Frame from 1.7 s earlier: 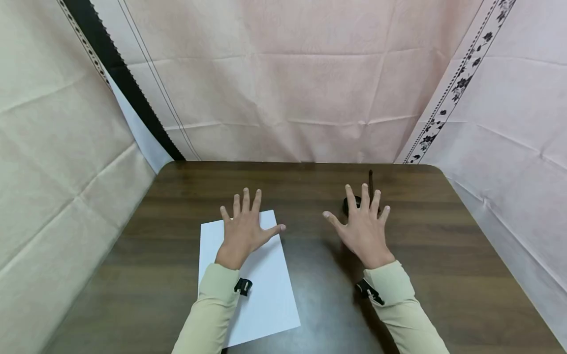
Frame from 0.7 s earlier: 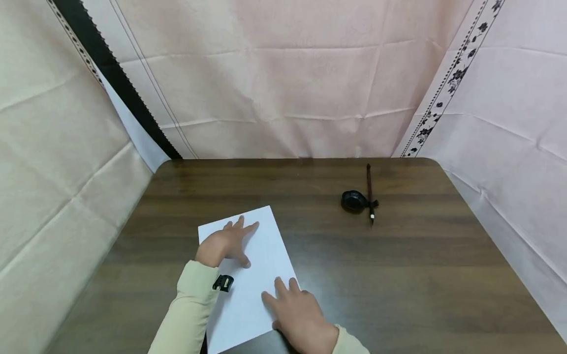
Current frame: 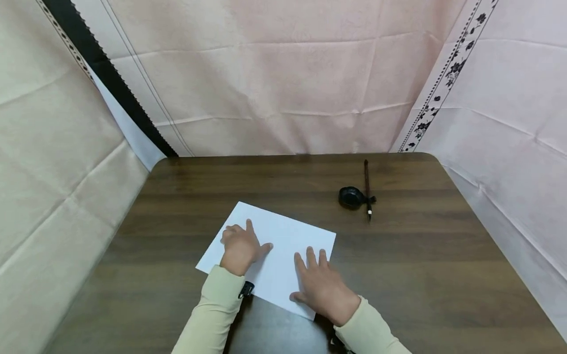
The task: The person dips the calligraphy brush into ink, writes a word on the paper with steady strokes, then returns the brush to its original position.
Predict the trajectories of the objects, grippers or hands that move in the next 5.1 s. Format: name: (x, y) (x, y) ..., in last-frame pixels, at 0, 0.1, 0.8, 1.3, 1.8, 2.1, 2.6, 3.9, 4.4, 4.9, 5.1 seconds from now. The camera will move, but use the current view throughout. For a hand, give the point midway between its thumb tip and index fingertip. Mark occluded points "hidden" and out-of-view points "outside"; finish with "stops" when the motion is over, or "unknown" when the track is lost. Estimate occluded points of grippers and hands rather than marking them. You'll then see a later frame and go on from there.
white sheet of paper: (270, 256) (271, 253) (284, 231) (282, 227) stops
dark calligraphy brush: (368, 190) (368, 190) (368, 190) (368, 190) (368, 190) (368, 190) (367, 189) (398, 159) (380, 157) (371, 160) (369, 162)
right hand: (292, 275) (292, 272) (303, 241) (305, 233) (350, 178) (372, 170) (369, 185) (389, 163) (371, 165) (365, 166) (363, 167)

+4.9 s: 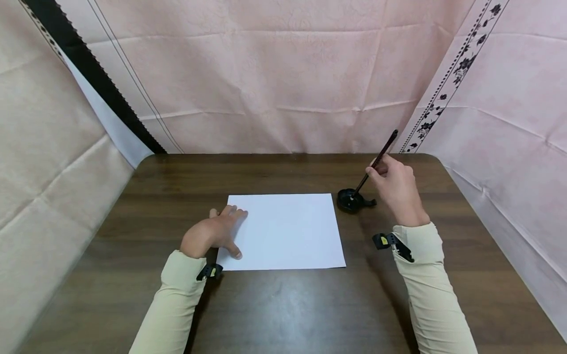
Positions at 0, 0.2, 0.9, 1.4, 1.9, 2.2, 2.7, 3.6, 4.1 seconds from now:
white sheet of paper: (280, 230) (280, 230) (280, 230) (279, 230) (283, 230) (287, 230) (297, 231) stops
dark calligraphy brush: (376, 162) (373, 165) (376, 160) (374, 160) (380, 160) (383, 157) (381, 149) (291, 168) (280, 179)
left hand: (242, 235) (242, 235) (241, 232) (228, 227) (232, 227) (235, 227) (239, 229) (241, 227) (244, 227)
right hand: (367, 168) (365, 169) (372, 163) (368, 165) (376, 163) (378, 160) (369, 152) (283, 171) (273, 181)

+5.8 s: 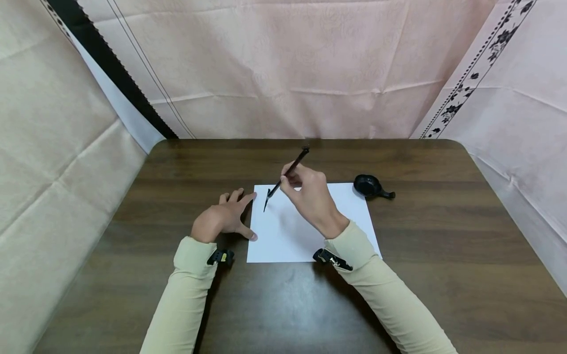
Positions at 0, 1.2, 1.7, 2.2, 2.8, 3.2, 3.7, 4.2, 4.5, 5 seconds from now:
dark calligraphy brush: (288, 173) (291, 175) (292, 177) (297, 171) (310, 163) (320, 165) (311, 174) (308, 176) (309, 177) (307, 181)
right hand: (279, 178) (285, 180) (285, 181) (291, 175) (301, 165) (310, 167) (303, 177) (301, 179) (301, 180) (301, 186)

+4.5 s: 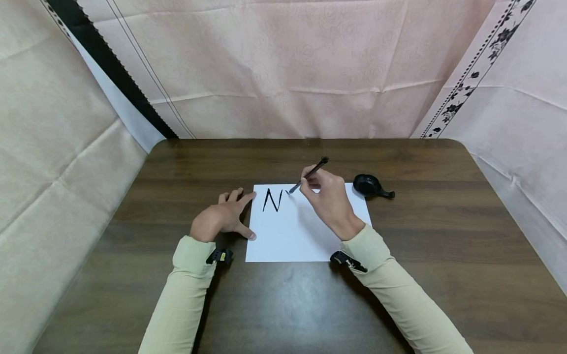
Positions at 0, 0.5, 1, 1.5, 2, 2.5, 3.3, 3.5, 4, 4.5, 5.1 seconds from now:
dark calligraphy brush: (308, 176) (305, 181) (307, 180) (320, 169) (336, 157) (345, 162) (331, 172) (328, 174) (328, 175) (323, 182) (348, 162)
right hand: (300, 179) (300, 185) (302, 184) (313, 173) (326, 161) (335, 164) (323, 176) (321, 177) (321, 180) (318, 187) (339, 166)

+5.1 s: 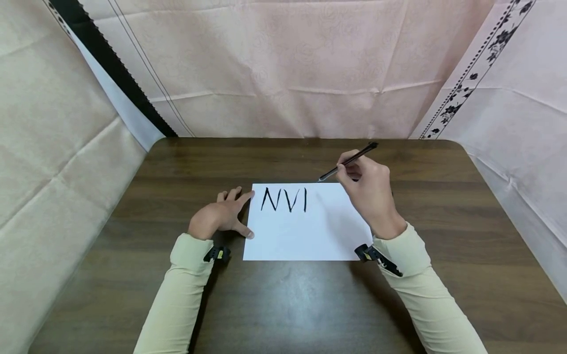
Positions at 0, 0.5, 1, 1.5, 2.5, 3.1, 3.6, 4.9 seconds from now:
dark calligraphy brush: (346, 162) (342, 167) (341, 168) (339, 170) (338, 172) (342, 168) (351, 167) (359, 159)
right hand: (337, 166) (335, 171) (334, 172) (332, 173) (330, 177) (334, 172) (343, 172) (352, 165)

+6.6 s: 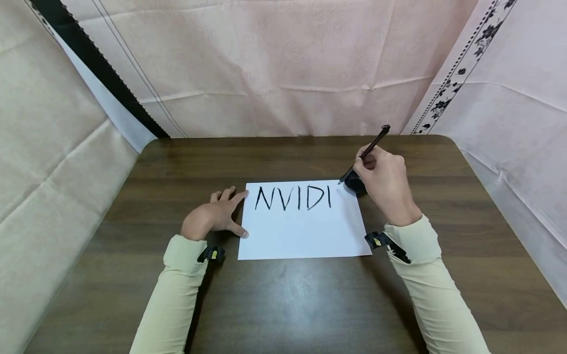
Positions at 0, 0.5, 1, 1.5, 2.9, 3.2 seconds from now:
dark calligraphy brush: (363, 155) (360, 158) (356, 165) (363, 156) stops
right hand: (356, 160) (355, 161) (350, 170) (355, 162) stops

